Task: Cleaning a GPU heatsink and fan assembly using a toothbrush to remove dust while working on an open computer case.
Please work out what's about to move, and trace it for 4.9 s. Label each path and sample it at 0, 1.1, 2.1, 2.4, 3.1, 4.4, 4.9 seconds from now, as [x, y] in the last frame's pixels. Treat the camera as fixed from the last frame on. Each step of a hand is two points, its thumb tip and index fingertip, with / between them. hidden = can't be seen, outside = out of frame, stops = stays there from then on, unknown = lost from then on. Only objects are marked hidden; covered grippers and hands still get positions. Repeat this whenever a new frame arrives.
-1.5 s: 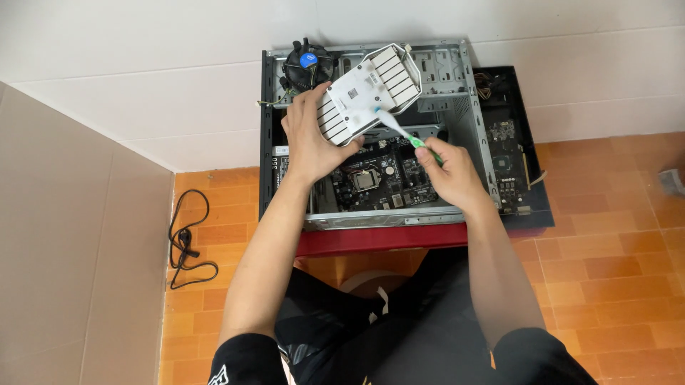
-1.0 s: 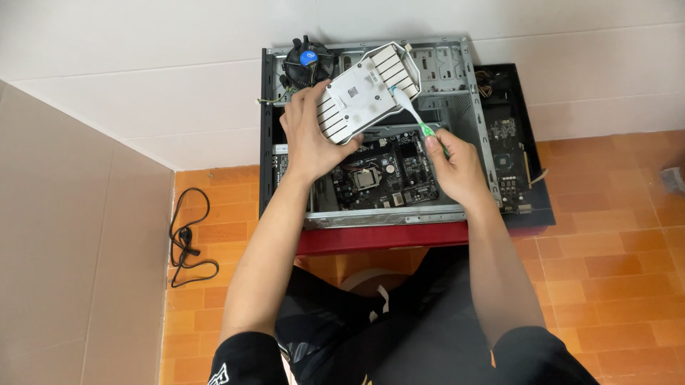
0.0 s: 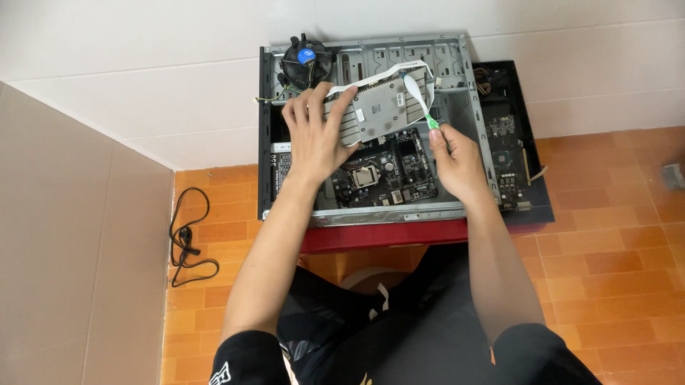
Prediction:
green and white toothbrush: [430, 120] [433, 118] [448, 115] [442, 113] [433, 117] [418, 129] [410, 136]
left hand: [352, 140]/[354, 87] [350, 112]/[369, 93] [343, 113]/[355, 87] [344, 114]/[356, 86] [335, 108]/[364, 85] [360, 146]/[360, 83] [360, 146]/[356, 83]
right hand: [435, 129]/[432, 153] [439, 128]/[435, 157] [452, 122]/[443, 151] [449, 122]/[442, 151] [439, 127]/[435, 153] [424, 136]/[420, 156] [417, 142]/[416, 162]

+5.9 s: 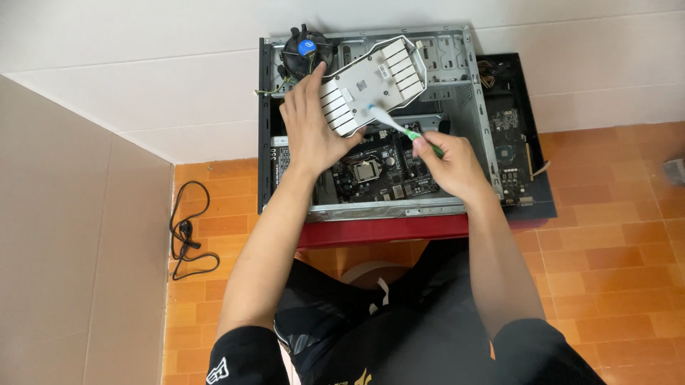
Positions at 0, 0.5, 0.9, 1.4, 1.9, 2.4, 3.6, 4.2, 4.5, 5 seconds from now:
white and silver GPU heatsink and fan assembly: [368, 87] [371, 92] [372, 96] [374, 100] [382, 115] [383, 115] [373, 93] [373, 91] [375, 97] [378, 102]
green and white toothbrush: [410, 134] [405, 138] [415, 133] [414, 134] [425, 119] [427, 120] [409, 136] [418, 123] [432, 114] [438, 112]
left hand: [362, 128]/[321, 66] [362, 133]/[329, 68] [362, 136]/[334, 70] [362, 137]/[338, 72] [362, 150]/[362, 81] [364, 151]/[362, 83] [363, 133]/[334, 69] [361, 131]/[333, 67] [358, 135]/[339, 69] [359, 137]/[346, 74]
right hand: [416, 143]/[415, 156] [414, 148]/[412, 161] [419, 138]/[425, 165] [418, 142]/[425, 165] [432, 130]/[426, 148] [432, 130]/[428, 151] [416, 142]/[415, 160] [424, 133]/[424, 154] [439, 124]/[432, 149] [444, 122]/[437, 148]

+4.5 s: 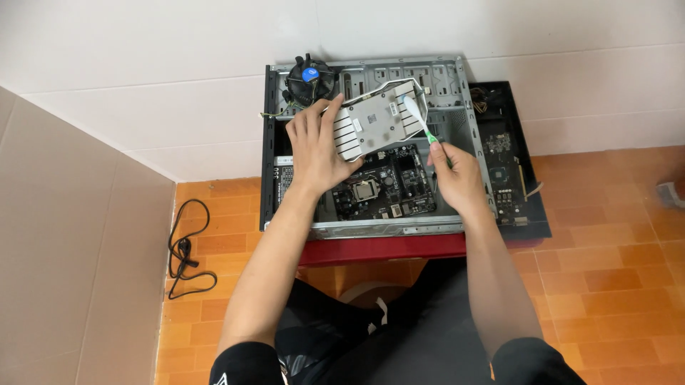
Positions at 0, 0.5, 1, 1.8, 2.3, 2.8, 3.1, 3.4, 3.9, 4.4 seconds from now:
white and silver GPU heatsink and fan assembly: [376, 120] [378, 124] [379, 124] [376, 116] [372, 112] [365, 107] [359, 104] [378, 120] [395, 155] [400, 155]
green and white toothbrush: [430, 136] [435, 134] [437, 133] [408, 155] [413, 152] [421, 147] [438, 137] [451, 141] [440, 135] [448, 135]
left hand: [360, 155]/[342, 93] [360, 157]/[349, 98] [361, 158]/[352, 99] [364, 152]/[342, 93] [369, 156]/[322, 87] [365, 151]/[319, 87] [358, 142]/[317, 86] [351, 150]/[357, 99] [373, 147]/[402, 147] [360, 142]/[397, 126]
right hand: [436, 146]/[430, 168] [441, 144]/[435, 168] [443, 142]/[436, 166] [415, 162]/[416, 180] [419, 159]/[422, 179] [426, 152]/[425, 174] [445, 144]/[437, 167] [437, 149]/[446, 172] [410, 172]/[439, 166] [411, 174]/[446, 171]

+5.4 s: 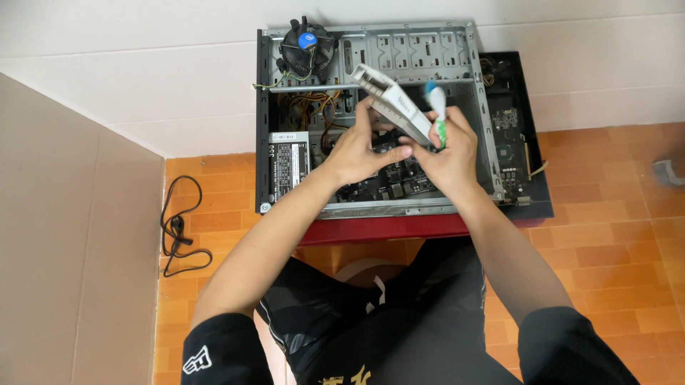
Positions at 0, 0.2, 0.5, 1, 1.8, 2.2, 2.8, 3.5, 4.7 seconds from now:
white and silver GPU heatsink and fan assembly: [396, 105] [395, 104] [389, 106] [385, 115] [388, 127] [386, 127] [371, 108] stops
green and white toothbrush: [440, 125] [432, 128] [417, 131] [431, 138] [478, 101] [480, 98] [440, 108] [423, 122] [429, 118]
left hand: [410, 149]/[376, 101] [412, 148]/[374, 99] [410, 144]/[373, 99] [381, 151]/[364, 89] [378, 164]/[384, 92] [371, 162]/[380, 96] [361, 145]/[359, 79] [361, 146]/[361, 79] [356, 138]/[367, 80]
right hand: [404, 137]/[440, 150] [402, 143]/[436, 153] [401, 143]/[418, 147] [402, 163]/[424, 155] [424, 128]/[452, 138] [429, 126]/[452, 136] [440, 121]/[433, 142] [427, 130]/[425, 149] [434, 128]/[425, 148]

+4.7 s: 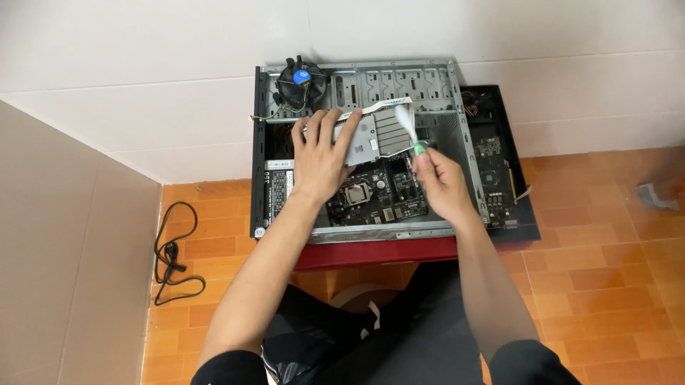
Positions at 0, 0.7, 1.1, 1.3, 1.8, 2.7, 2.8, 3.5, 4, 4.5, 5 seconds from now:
white and silver GPU heatsink and fan assembly: [362, 137] [362, 137] [363, 136] [361, 136] [362, 134] [354, 124] [354, 125] [356, 129] [360, 136] stops
green and white toothbrush: [417, 145] [418, 145] [403, 154] [421, 143] [423, 143] [410, 149] [416, 144] [427, 136] [401, 151] [397, 152] [408, 144]
left hand: [348, 163]/[358, 111] [355, 167]/[354, 109] [357, 164]/[349, 106] [357, 167]/[351, 108] [361, 167]/[347, 108] [363, 164]/[333, 105] [364, 164]/[334, 106] [365, 168]/[343, 104] [359, 167]/[353, 108] [354, 169]/[355, 109] [353, 173]/[359, 114]
right hand: [422, 155]/[414, 173] [420, 154]/[417, 175] [408, 163]/[409, 183] [428, 150]/[424, 175] [429, 149]/[425, 173] [417, 154]/[417, 176] [421, 152]/[419, 174] [435, 145]/[426, 169] [407, 158]/[407, 179] [405, 160]/[405, 180] [413, 152]/[414, 177]

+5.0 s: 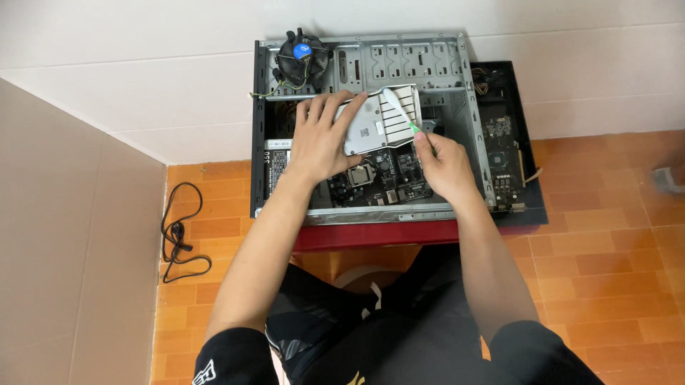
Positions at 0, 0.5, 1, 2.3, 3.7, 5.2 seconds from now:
white and silver GPU heatsink and fan assembly: [366, 123] [366, 121] [365, 120] [364, 121] [365, 124] [355, 106]
green and white toothbrush: [414, 127] [421, 126] [419, 126] [412, 133] [420, 127] [428, 126]
left hand: [357, 157]/[364, 94] [358, 155]/[361, 94] [360, 152]/[360, 91] [359, 153]/[360, 91] [360, 155]/[363, 94] [369, 144]/[338, 80]
right hand: [420, 136]/[420, 162] [428, 134]/[426, 165] [427, 137]/[427, 167] [417, 142]/[417, 167] [424, 139]/[422, 160] [433, 134]/[428, 157]

